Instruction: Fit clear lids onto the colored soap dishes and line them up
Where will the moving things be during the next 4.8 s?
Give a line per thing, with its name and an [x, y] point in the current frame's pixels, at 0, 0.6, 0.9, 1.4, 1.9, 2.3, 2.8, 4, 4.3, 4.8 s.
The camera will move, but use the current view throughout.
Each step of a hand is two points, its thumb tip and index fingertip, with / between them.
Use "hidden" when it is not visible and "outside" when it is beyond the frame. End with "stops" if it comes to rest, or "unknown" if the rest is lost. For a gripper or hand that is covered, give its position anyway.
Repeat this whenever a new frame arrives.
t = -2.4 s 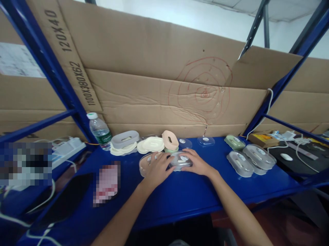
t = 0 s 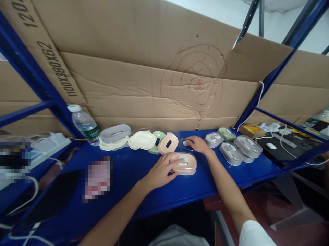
peach soap dish with clear lid: [183, 163] [184, 161] [197, 132] [191, 136] stops
peach slotted soap dish: [168, 143] [168, 143] [163, 146] [164, 145] [154, 167] [149, 171] [142, 173] [165, 178] [159, 180] [155, 181]
cream soap dish base: [143, 139] [143, 139] [143, 139] [143, 139] [143, 139] [142, 141] [147, 142] [166, 187] [161, 190] [157, 191]
left hand: [176, 171]/[184, 160] [178, 170]/[179, 153] [170, 159]/[171, 147] [163, 155]/[168, 154] [151, 180]/[156, 175] [146, 187]/[150, 181] [142, 189]/[143, 183] [158, 195]/[163, 189] [155, 195]/[159, 190] [151, 194]/[153, 192]
right hand: [187, 141]/[185, 140] [188, 169]/[182, 150] [196, 140]/[193, 128] [188, 140]/[185, 134] [170, 155]/[164, 148] [149, 154]/[147, 142] [160, 151]/[156, 148] [177, 189]/[171, 180] [185, 167]/[180, 156] [170, 159]/[163, 152]

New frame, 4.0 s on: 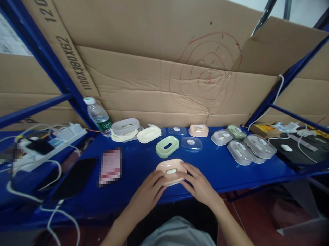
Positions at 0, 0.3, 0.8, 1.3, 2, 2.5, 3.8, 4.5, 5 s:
peach slotted soap dish: [171, 171] [167, 172] [164, 173] [162, 170] [158, 167] [167, 174] [173, 177] [203, 145] [206, 139]
cream soap dish base: [172, 179] [169, 181] [166, 182] [164, 179] [160, 176] [168, 184] hidden hidden hidden
clear lid: [191, 144] [191, 144] [191, 144] [190, 143] [193, 144] [194, 143] [174, 174] [203, 142] [206, 137]
left hand: [164, 186]/[169, 181] [161, 186]/[165, 182] [157, 184]/[159, 183] [156, 182]/[156, 176] [156, 180]/[158, 174] [160, 188]/[163, 177] [168, 188]/[166, 167] [173, 151]/[173, 143] [168, 154]/[170, 152]
right hand: [182, 183]/[176, 174] [190, 163]/[187, 151] [176, 153]/[169, 146] [187, 151]/[186, 140] [177, 155]/[173, 148] [194, 150]/[194, 140] [179, 190]/[173, 176] [200, 147]/[196, 140] [182, 138]/[178, 132]

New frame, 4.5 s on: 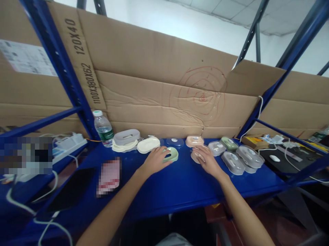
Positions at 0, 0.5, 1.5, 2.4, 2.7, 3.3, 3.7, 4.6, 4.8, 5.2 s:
green slotted soap dish: [169, 155] [167, 158] [175, 145] [164, 157] [165, 156] [161, 153] [161, 153] [163, 156] [168, 154] [172, 152]
cream soap dish base: [149, 144] [149, 144] [155, 146] hidden hidden hidden hidden hidden hidden hidden
clear lid: [175, 142] [175, 142] [175, 142] [175, 142] [175, 142] [177, 146] [178, 146] [163, 153] [168, 152] [172, 150]
left hand: [171, 162]/[171, 154] [167, 165]/[168, 163] [153, 154]/[155, 154] [162, 167]/[164, 157] [163, 165]/[166, 157] [157, 163]/[159, 150] [157, 163]/[159, 149] [162, 164]/[160, 145] [160, 155]/[158, 144] [159, 154]/[159, 145]
right hand: [197, 157]/[192, 151] [180, 149]/[175, 143] [178, 149]/[176, 147] [166, 165]/[162, 162] [166, 165]/[163, 162] [176, 154]/[175, 146] [178, 152]/[177, 145] [169, 162]/[164, 153] [173, 160]/[169, 151] [174, 160]/[172, 147]

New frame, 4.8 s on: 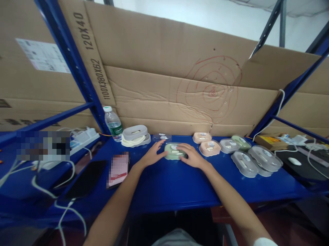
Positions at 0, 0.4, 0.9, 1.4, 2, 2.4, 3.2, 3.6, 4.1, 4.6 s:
green slotted soap dish: [174, 152] [179, 150] [185, 143] stops
clear lid: [174, 149] [179, 147] [185, 140] stops
gray slotted soap dish: [135, 132] [135, 132] [135, 132] [135, 132] [148, 136] [174, 144] [175, 164] [177, 164] [179, 161] [172, 143]
cream soap dish base: [134, 141] [134, 141] [134, 141] [134, 141] [134, 141] [134, 141] [153, 141] [179, 152] [190, 147] [178, 159]
clear lid: [163, 137] [163, 137] [166, 140] [167, 144] [169, 146] [169, 146] [169, 146] [169, 146] [169, 146] hidden
left hand: [166, 152]/[165, 140] [165, 150]/[166, 141] [165, 149]/[165, 139] [164, 150]/[164, 143] [149, 143]/[152, 138] [173, 153]/[176, 148] [157, 145]/[158, 145] [174, 150]/[175, 149] [178, 170]/[181, 165] [166, 147]/[166, 146]
right hand: [180, 157]/[175, 148] [180, 157]/[179, 144] [186, 149]/[183, 140] [176, 160]/[172, 155] [175, 162]/[169, 153] [178, 154]/[176, 146] [176, 164]/[174, 161] [181, 154]/[180, 148] [195, 141]/[194, 138] [186, 166]/[186, 164]

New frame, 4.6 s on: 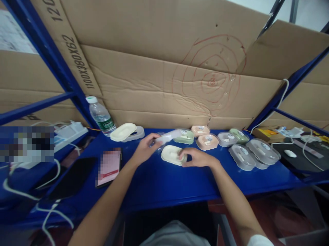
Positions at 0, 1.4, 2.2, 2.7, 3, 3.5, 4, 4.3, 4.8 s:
gray slotted soap dish: [167, 138] [171, 149] [171, 149] [169, 150] [168, 150] [169, 148] [170, 148] stops
clear lid: hidden [156, 138] [172, 145] [169, 147] [168, 147] [168, 146] [170, 145] [169, 144] [171, 142]
left hand: [161, 142]/[161, 140] [157, 143]/[152, 135] [167, 152]/[169, 142] [167, 156]/[167, 142] [165, 157]/[166, 143] [168, 155]/[167, 142] [168, 153]/[168, 142] [168, 153]/[167, 141] [163, 143]/[163, 136]
right hand: [182, 162]/[183, 159] [175, 158]/[167, 152] [176, 152]/[177, 140] [174, 157]/[172, 143] [173, 158]/[168, 146] [175, 157]/[172, 143] [176, 156]/[174, 141] [176, 157]/[174, 141] [178, 153]/[176, 138]

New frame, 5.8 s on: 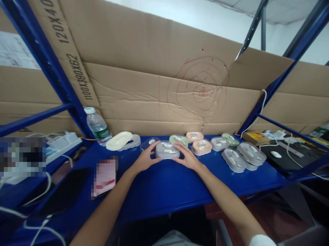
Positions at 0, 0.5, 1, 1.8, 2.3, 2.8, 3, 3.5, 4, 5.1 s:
gray slotted soap dish: [168, 151] [198, 136] stops
clear lid: [168, 147] [198, 134] stops
clear lid: [151, 143] [152, 144] [157, 144] stops
cream soap dish base: [119, 141] [119, 141] [119, 141] [124, 143] [147, 137] [163, 157] [161, 162] [159, 160] [161, 167] hidden
gray slotted soap dish: [132, 142] [132, 142] [132, 140] [142, 145] [142, 145] [142, 145] [140, 145] [155, 143] [159, 157] [156, 161]
left hand: [163, 157]/[161, 141] [153, 152]/[151, 142] [142, 148]/[144, 142] [133, 148]/[135, 142] [145, 147]/[151, 142] [151, 150]/[155, 146] [141, 151]/[144, 146] [155, 148]/[156, 146] [163, 166]/[162, 163] [160, 154]/[162, 150]
right hand: [173, 160]/[173, 145] [199, 140]/[203, 131] [192, 141]/[194, 132] [169, 163]/[164, 155] [169, 161]/[168, 146] [167, 167]/[168, 166] [166, 173]/[168, 171] [168, 164]/[168, 147] [168, 166]/[165, 157] [166, 169]/[164, 165]

